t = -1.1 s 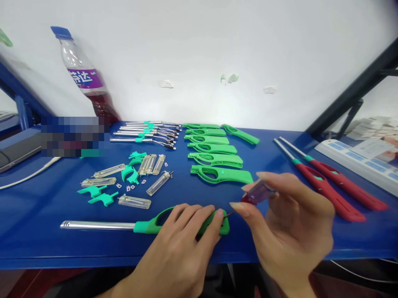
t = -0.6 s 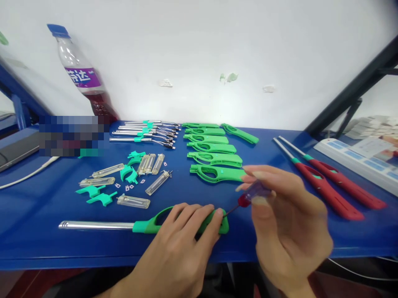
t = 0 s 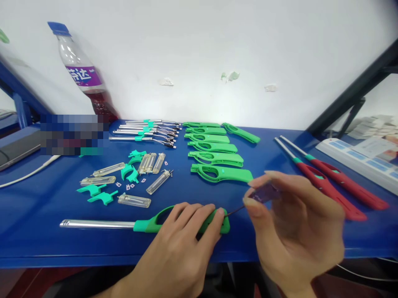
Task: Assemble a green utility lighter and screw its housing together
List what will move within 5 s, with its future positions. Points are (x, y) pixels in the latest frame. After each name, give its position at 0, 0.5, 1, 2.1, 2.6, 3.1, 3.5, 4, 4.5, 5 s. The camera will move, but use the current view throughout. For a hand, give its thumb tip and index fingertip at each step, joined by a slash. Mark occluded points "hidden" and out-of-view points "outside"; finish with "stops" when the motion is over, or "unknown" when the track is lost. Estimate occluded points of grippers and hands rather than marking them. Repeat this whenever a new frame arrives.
small screwdriver with purple and red handle: (254, 198) (250, 202) (248, 198) (249, 191) (253, 196) (254, 200) (251, 201) (253, 201) (256, 202) (257, 206)
left hand: (211, 233)/(225, 212) (209, 232)/(224, 213) (209, 232)/(224, 213) (210, 234)/(225, 213) (210, 233)/(224, 213) (211, 235)/(226, 215) (229, 242)/(233, 214) (211, 234)/(225, 214) stops
right hand: (245, 199)/(280, 177) (246, 207)/(274, 184) (242, 206)/(258, 180) (240, 196)/(269, 169) (241, 198)/(277, 175) (242, 202)/(283, 183) (247, 204)/(275, 185) (244, 201)/(278, 179) (252, 202)/(278, 181) (246, 205)/(270, 190)

